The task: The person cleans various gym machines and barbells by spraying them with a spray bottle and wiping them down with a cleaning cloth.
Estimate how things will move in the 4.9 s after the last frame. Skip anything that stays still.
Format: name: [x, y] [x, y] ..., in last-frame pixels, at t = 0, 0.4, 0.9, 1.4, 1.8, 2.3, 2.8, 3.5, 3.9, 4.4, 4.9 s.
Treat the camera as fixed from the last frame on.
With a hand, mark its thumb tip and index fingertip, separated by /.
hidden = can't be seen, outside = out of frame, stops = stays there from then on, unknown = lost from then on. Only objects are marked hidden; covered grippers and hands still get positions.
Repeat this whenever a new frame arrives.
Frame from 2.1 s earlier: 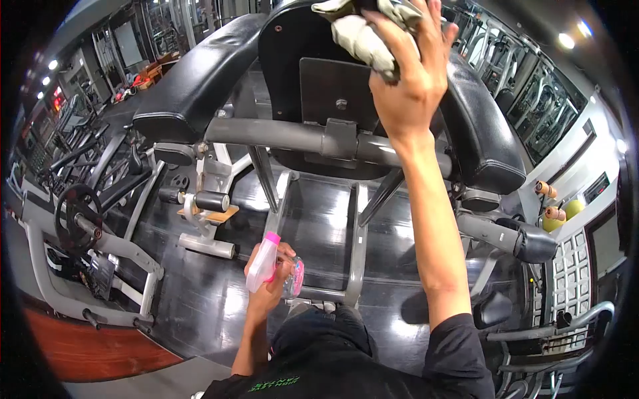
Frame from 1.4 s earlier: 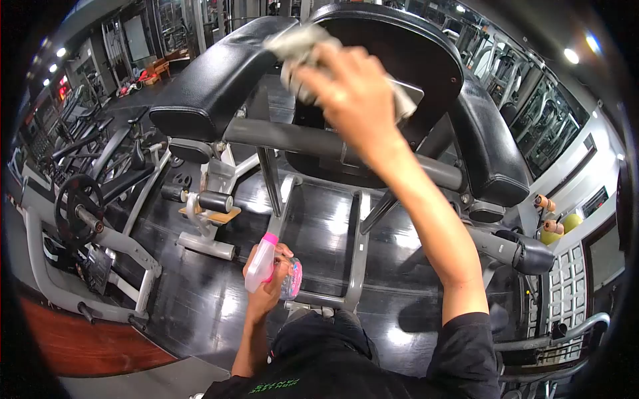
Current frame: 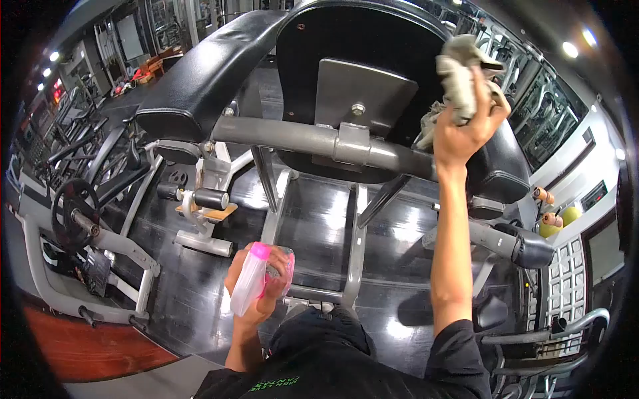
beige cleaning cloth: [461, 82] [304, 36] [406, 148] [406, 133] [405, 162] [228, 110] [219, 144] [242, 157] [235, 135] [239, 137] [373, 174]
clear spray bottle with pink nozzle: [263, 276] [272, 278] [264, 271] [269, 269] [266, 266] [246, 274] [248, 268] [246, 273] [254, 266] [250, 267] [261, 263]
left hand: [286, 276]/[271, 256] [293, 287]/[277, 264] [282, 273]/[269, 254] [286, 270]/[275, 252] [283, 265]/[272, 250] [263, 272]/[253, 255] [266, 263]/[256, 250] [262, 267]/[253, 257] [271, 260]/[263, 250] [264, 260]/[259, 248] [278, 257]/[269, 247]
right hand: [458, 97]/[470, 67] [291, 54]/[277, 44] [414, 169]/[406, 145] [411, 164]/[405, 123] [408, 176]/[408, 150] [242, 129]/[236, 105] [231, 156]/[224, 147] [264, 170]/[252, 157] [248, 125]/[236, 104] [261, 154]/[247, 132] [394, 186]/[386, 160]

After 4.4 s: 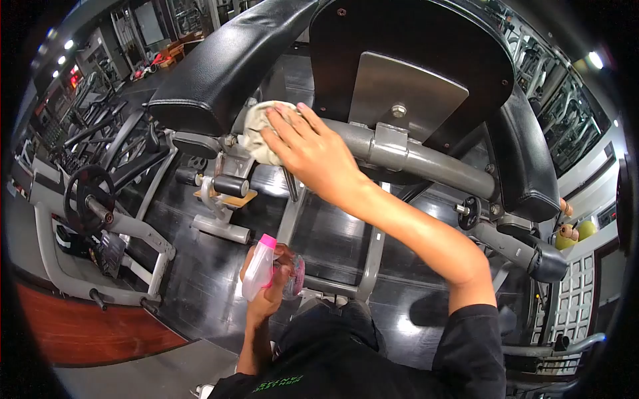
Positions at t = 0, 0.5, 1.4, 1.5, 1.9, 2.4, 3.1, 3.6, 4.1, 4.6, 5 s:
beige cleaning cloth: [264, 132] [407, 180] [380, 145] [390, 158] [486, 172] [466, 173] [406, 197] [369, 179] [399, 189] [320, 177] [326, 197]
clear spray bottle with pink nozzle: [271, 271] [282, 267] [320, 277] [323, 278] [336, 281] [342, 280] [307, 272] [298, 273] [300, 278] [290, 272] [287, 264]
left hand: [286, 266]/[281, 251] [301, 262]/[291, 250] [340, 275]/[334, 262] [343, 280]/[336, 265] [356, 285]/[353, 271] [363, 283]/[362, 270] [323, 271]/[318, 258] [312, 269]/[306, 257] [318, 274]/[311, 262] [305, 268]/[299, 257] [302, 260]/[296, 249]
right hand: [288, 151]/[273, 127] [427, 195]/[422, 166] [398, 173]/[392, 143] [408, 190]/[402, 156] [480, 202]/[497, 166] [468, 203]/[473, 172] [408, 198]/[420, 190] [356, 193]/[364, 172] [365, 193]/[376, 169] [339, 185]/[348, 158] [360, 182]/[336, 176]

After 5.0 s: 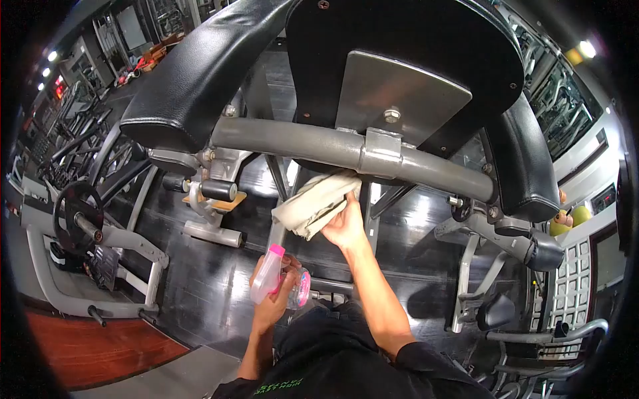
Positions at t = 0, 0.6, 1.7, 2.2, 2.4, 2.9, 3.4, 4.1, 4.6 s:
beige cleaning cloth: [316, 203] [355, 195] [365, 198] [400, 208] [401, 220] [494, 129] [444, 41] [467, 189] [360, 204]
clear spray bottle with pink nozzle: [279, 279] [262, 282] [266, 277] [297, 278] [299, 278] [320, 275] [326, 264] [297, 285] [262, 308]
left hand: [294, 274]/[287, 264] [277, 276]/[269, 265] [281, 272]/[273, 262] [314, 277]/[308, 263] [317, 277]/[309, 263] [341, 273]/[337, 260] [347, 261]/[340, 248] [311, 277]/[304, 269] [280, 300]/[265, 287]
right hand: [350, 186]/[325, 180] [379, 182]/[366, 174] [388, 193]/[380, 183] [426, 204]/[423, 193] [434, 219]/[426, 202] [442, 134]/[451, 116] [385, 96]/[394, 65] [448, 207]/[458, 187] [337, 238]/[333, 215]

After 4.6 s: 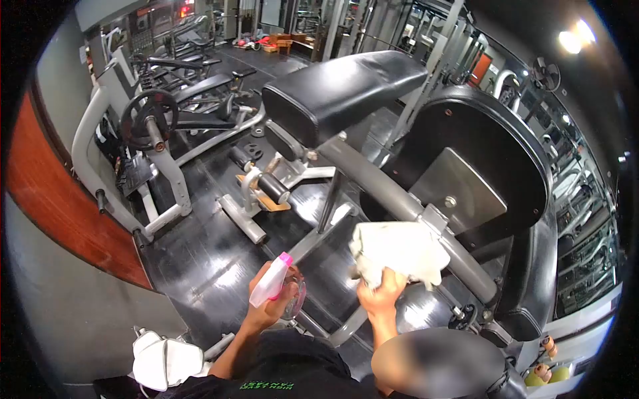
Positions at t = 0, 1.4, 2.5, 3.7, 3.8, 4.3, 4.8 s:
beige cleaning cloth: [397, 253] [285, 149] [242, 153] [280, 153] [293, 171] [340, 175] [370, 209]
clear spray bottle with pink nozzle: [279, 285] [227, 263] [230, 271] [252, 286] [254, 286] [274, 286] [284, 290]
left hand: [298, 287]/[292, 272] [242, 261]/[239, 250] [242, 264]/[238, 259] [267, 284]/[262, 275] [268, 283]/[265, 275] [286, 287]/[284, 279] [298, 291]/[294, 283]
right hand: [366, 270]/[374, 250] [286, 178]/[288, 161] [256, 137]/[256, 128] [308, 172]/[284, 156] [325, 182]/[301, 163] [350, 190]/[355, 147] [390, 224]/[374, 197]

